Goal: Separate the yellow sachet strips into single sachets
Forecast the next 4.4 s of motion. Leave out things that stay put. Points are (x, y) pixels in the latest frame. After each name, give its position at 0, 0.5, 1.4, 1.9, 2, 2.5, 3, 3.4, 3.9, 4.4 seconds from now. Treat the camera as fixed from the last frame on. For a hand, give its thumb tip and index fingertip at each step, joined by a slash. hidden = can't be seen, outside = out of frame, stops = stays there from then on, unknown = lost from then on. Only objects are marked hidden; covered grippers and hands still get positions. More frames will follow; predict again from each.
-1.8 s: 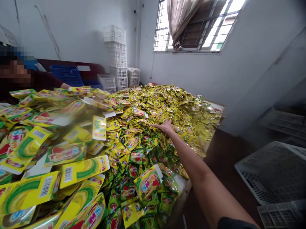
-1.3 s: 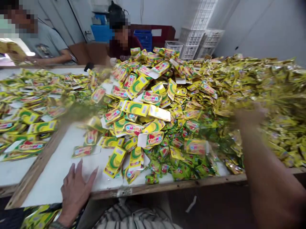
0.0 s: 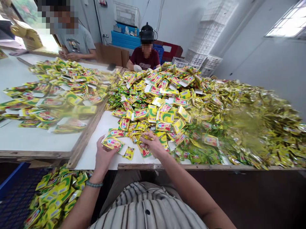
yellow-green printed carton: (112, 144) (129, 149) (156, 168) (149, 168) (147, 173) (144, 171) (142, 173) (143, 174) (143, 178) (142, 174)
small green sachet: hidden hidden hidden (164, 157) (160, 162) (154, 160) (154, 159) (155, 161) (156, 166) (155, 163)
left hand: (119, 146)/(108, 138) (129, 152)/(122, 143) (164, 168)/(158, 156) (157, 167)/(154, 154) (157, 171)/(155, 158) (151, 171)/(150, 158) (150, 168)/(147, 157) (149, 169)/(148, 159) (150, 173)/(147, 162) (155, 170)/(149, 158)
right hand: (141, 138)/(142, 137) (157, 145)/(158, 143) (183, 159)/(177, 149) (166, 155)/(164, 153) (160, 161)/(159, 161) (156, 159)/(153, 160) (153, 163)/(155, 156) (155, 167)/(158, 161) (155, 172)/(159, 163) (158, 172)/(157, 163)

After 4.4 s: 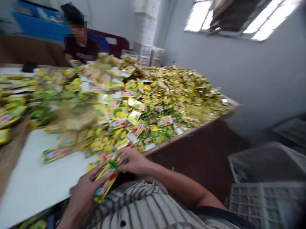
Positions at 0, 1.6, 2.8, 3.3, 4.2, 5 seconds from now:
yellow-green printed carton: (121, 138) (121, 138) (121, 163) (118, 176) (119, 175) (115, 177)
small green sachet: hidden hidden hidden hidden (149, 141) (136, 153)
left hand: (113, 172)/(109, 162) (86, 150)/(69, 135) (125, 155)/(122, 150) (123, 167)/(123, 159) (123, 164)/(119, 156) (115, 168)/(113, 158)
right hand: (119, 172)/(116, 163) (129, 136)/(122, 136) (156, 134)/(151, 129) (133, 155)/(130, 159) (149, 140)/(145, 137) (136, 153)/(133, 151)

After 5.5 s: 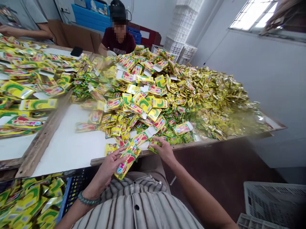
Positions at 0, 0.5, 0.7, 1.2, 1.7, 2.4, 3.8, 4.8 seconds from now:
small green sachet: (154, 148) (150, 147) (149, 148) (152, 146) (136, 147) (133, 151) hidden hidden
left hand: (130, 155)/(127, 146) (129, 155)/(126, 146) (130, 154)/(127, 145) (127, 154)/(126, 145) (131, 158)/(130, 146) (129, 157)/(129, 146) (90, 119)/(89, 119) (139, 145)/(134, 144)
right hand: (151, 144)/(150, 139) (152, 147)/(148, 143) (152, 151)/(149, 150) (149, 147)/(146, 142) (136, 145)/(139, 145) (132, 150)/(134, 151) (129, 135)/(126, 131) (166, 141)/(160, 138)

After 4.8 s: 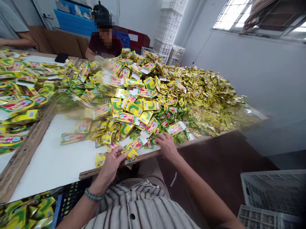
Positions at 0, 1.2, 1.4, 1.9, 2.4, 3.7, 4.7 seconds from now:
yellow-green printed carton: hidden (109, 149) (109, 149) (112, 149) (119, 152) (114, 173) hidden
yellow-green printed carton: (151, 127) (151, 127) (151, 127) (151, 127) (151, 127) (151, 127) (150, 135)
small yellow and green sachets: (131, 153) (125, 163) (128, 162) (139, 147) (138, 137) hidden hidden
left hand: (130, 152)/(126, 151) (125, 163)/(120, 161) (123, 162)/(122, 155) (117, 146)/(119, 148) (122, 150)/(122, 145) (122, 164)/(123, 156) (98, 148)/(96, 146)
right hand: (161, 144)/(154, 141) (126, 164)/(129, 154) (129, 162)/(131, 159) (136, 148)/(137, 147) (134, 141)/(136, 139) (128, 161)/(122, 153) (154, 137)/(156, 136)

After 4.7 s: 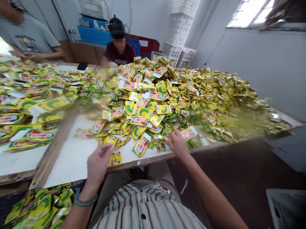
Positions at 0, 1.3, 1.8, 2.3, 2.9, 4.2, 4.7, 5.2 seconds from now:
yellow-green printed carton: (162, 137) (124, 174) (134, 172) (133, 166) (129, 174) hidden (72, 114) hidden
yellow-green printed carton: (142, 146) (142, 146) (142, 146) (142, 146) (142, 146) (142, 146) (142, 146) (132, 147)
small green sachet: hidden hidden (156, 143) (150, 146) (141, 160) hidden hidden hidden
left hand: (115, 147)/(112, 145) (125, 171)/(127, 159) (136, 168)/(136, 157) (135, 163)/(132, 152) (135, 167)/(136, 158) unknown
right hand: (167, 140)/(168, 139) (137, 156)/(135, 158) (153, 147)/(150, 143) (154, 144)/(152, 146) (141, 155)/(140, 156) (135, 162)/(137, 149) (154, 156)/(154, 152) (143, 151)/(137, 144)

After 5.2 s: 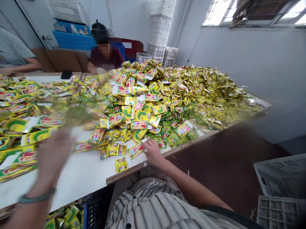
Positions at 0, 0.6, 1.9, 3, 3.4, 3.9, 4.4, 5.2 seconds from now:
yellow-green printed carton: (137, 149) (133, 151) (142, 173) (101, 190) (126, 169) (133, 163) (132, 165) (133, 171)
small green sachet: hidden hidden (153, 153) (105, 170) hidden hidden hidden hidden
small yellow sachet: hidden hidden hidden (117, 160) (135, 149) (137, 150) (137, 152) hidden
left hand: (95, 140)/(89, 136) (139, 153)/(130, 144) (145, 165)/(141, 157) (103, 180)/(100, 171) (130, 157)/(127, 151) (137, 156)/(133, 149) (135, 158)/(133, 151) (138, 161)/(138, 155)
right hand: (146, 152)/(140, 146) (151, 145)/(146, 143) (152, 151)/(156, 149) (119, 158)/(117, 155) (137, 147)/(138, 143) (138, 148)/(136, 146) (137, 152)/(139, 152) (141, 163)/(141, 165)

